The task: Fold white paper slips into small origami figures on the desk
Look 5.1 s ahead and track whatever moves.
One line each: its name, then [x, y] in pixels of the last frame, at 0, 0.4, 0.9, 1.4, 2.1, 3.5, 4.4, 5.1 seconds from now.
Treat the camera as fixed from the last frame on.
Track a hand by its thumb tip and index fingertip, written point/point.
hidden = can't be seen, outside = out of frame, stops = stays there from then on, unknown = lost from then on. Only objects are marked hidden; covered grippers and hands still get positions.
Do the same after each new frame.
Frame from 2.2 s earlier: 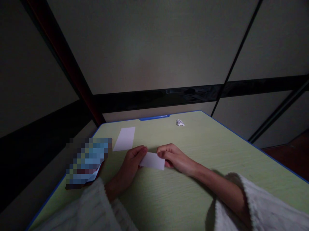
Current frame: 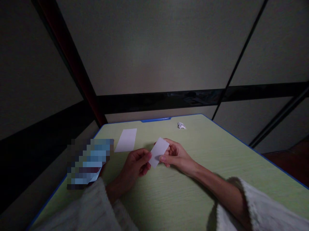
white paper slip: [159, 151] [162, 153] [160, 152] [160, 153] [155, 151] [153, 146] [148, 153] [159, 173]
left hand: [153, 154]/[149, 162] [161, 166]/[159, 159] [160, 165]/[160, 160] [162, 166]/[166, 159] [151, 153]/[152, 165] [146, 149]/[144, 160] [136, 144]/[134, 153] [149, 150]/[147, 159]
right hand: [161, 160]/[158, 147] [159, 165]/[157, 155] [157, 162]/[153, 153] [158, 163]/[150, 150] [159, 155]/[155, 162] [160, 147]/[167, 147] [156, 159]/[165, 158] [155, 165]/[155, 164]

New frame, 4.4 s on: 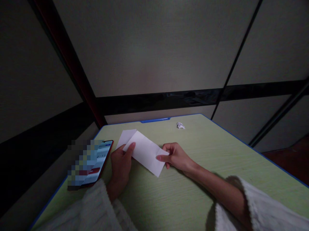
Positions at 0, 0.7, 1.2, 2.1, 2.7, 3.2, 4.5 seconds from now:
white paper slip: [147, 153] [158, 172] [156, 168] [154, 167] [155, 167] [156, 164] [158, 166]
left hand: [135, 144]/[133, 154] [148, 151]/[146, 159] [154, 154]/[152, 158] [153, 156]/[156, 153] [147, 157]/[154, 149] [154, 154]/[155, 163] [147, 159]/[155, 149]
right hand: [154, 159]/[164, 158] [154, 165]/[154, 164] [154, 158]/[156, 159] [160, 146]/[160, 154] [162, 141]/[161, 148] [156, 152]/[155, 150] [157, 154]/[155, 156]

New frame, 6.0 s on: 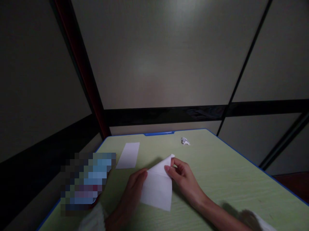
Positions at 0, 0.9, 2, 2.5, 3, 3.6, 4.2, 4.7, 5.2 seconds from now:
white paper slip: [158, 185] [157, 187] [157, 187] [157, 190] [159, 192] [158, 191] [161, 199] [162, 197] [164, 198]
left hand: [145, 172]/[146, 171] [151, 171]/[151, 182] [152, 171]/[152, 182] [156, 175]/[152, 189] [158, 177]/[153, 192] [157, 177]/[152, 190] [161, 181]/[154, 196] [161, 180]/[151, 196] [161, 183]/[151, 198]
right hand: [165, 166]/[172, 172] [163, 170]/[169, 175] [163, 170]/[170, 176] [161, 175]/[168, 177] [161, 177]/[168, 166] [163, 170]/[170, 166] [159, 176]/[169, 164] [168, 162]/[177, 155] [168, 161]/[171, 171]

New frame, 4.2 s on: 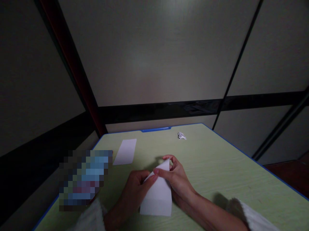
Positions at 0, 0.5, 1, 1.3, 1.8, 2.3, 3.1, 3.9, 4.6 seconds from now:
white paper slip: [157, 191] [158, 190] [160, 191] [159, 208] [165, 198] [175, 176] [148, 162] [152, 161] [153, 160]
left hand: [157, 175]/[151, 189] [157, 174]/[148, 189] [157, 177]/[148, 191] [158, 177]/[152, 189] [156, 180]/[149, 193] [154, 175]/[157, 185] [143, 164]/[144, 167] [146, 166]/[147, 172] [152, 169]/[151, 181]
right hand: [155, 170]/[165, 158] [164, 156]/[173, 150] [163, 155]/[167, 165] [155, 169]/[164, 178] [164, 157]/[171, 167] [175, 146]/[180, 154] [163, 197]/[152, 173] [160, 165]/[162, 171] [160, 164]/[164, 170]

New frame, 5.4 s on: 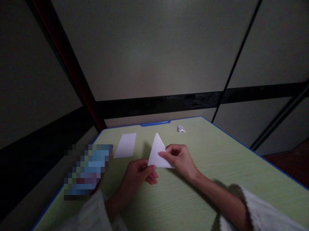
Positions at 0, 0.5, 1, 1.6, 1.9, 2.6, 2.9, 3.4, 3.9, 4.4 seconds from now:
white paper slip: [159, 154] [159, 154] [154, 158] [155, 161] [152, 162] [145, 154] [146, 154] [146, 154] [146, 156] [158, 163]
left hand: [156, 165]/[156, 174] [155, 163]/[157, 175] [157, 163]/[157, 176] [158, 166]/[159, 183] [157, 167]/[156, 187] [149, 160]/[152, 173] [149, 159]/[154, 164] [151, 159]/[157, 170] [152, 160]/[155, 172] [155, 164]/[155, 169]
right hand: [159, 153]/[164, 157] [159, 153]/[165, 157] [154, 160]/[160, 161] [155, 163]/[166, 155] [159, 155]/[166, 148] [147, 175]/[146, 168] [149, 165]/[151, 168] [158, 154]/[161, 158] [167, 145]/[167, 146] [157, 163]/[158, 168]

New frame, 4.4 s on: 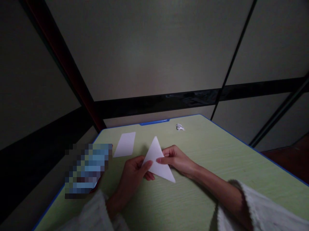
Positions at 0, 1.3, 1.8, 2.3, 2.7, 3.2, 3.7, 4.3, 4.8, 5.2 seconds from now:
white paper slip: [157, 160] [159, 160] [159, 161] [157, 164] [153, 157] [153, 161] [156, 173] [154, 179] [153, 181] [153, 184]
left hand: [155, 161]/[154, 167] [144, 156]/[147, 162] [148, 157]/[147, 165] [157, 167]/[153, 179] [156, 164]/[156, 169] [152, 166]/[147, 166] [155, 167]/[150, 177] [152, 166]/[153, 177] [153, 166]/[156, 178] [152, 169]/[155, 179]
right hand: [156, 161]/[157, 166] [157, 156]/[162, 156] [156, 156]/[161, 157] [154, 163]/[157, 160] [154, 162]/[158, 153] [159, 166]/[158, 159] [154, 162]/[162, 163] [152, 165]/[156, 166] [153, 168]/[157, 168] [154, 164]/[159, 173]

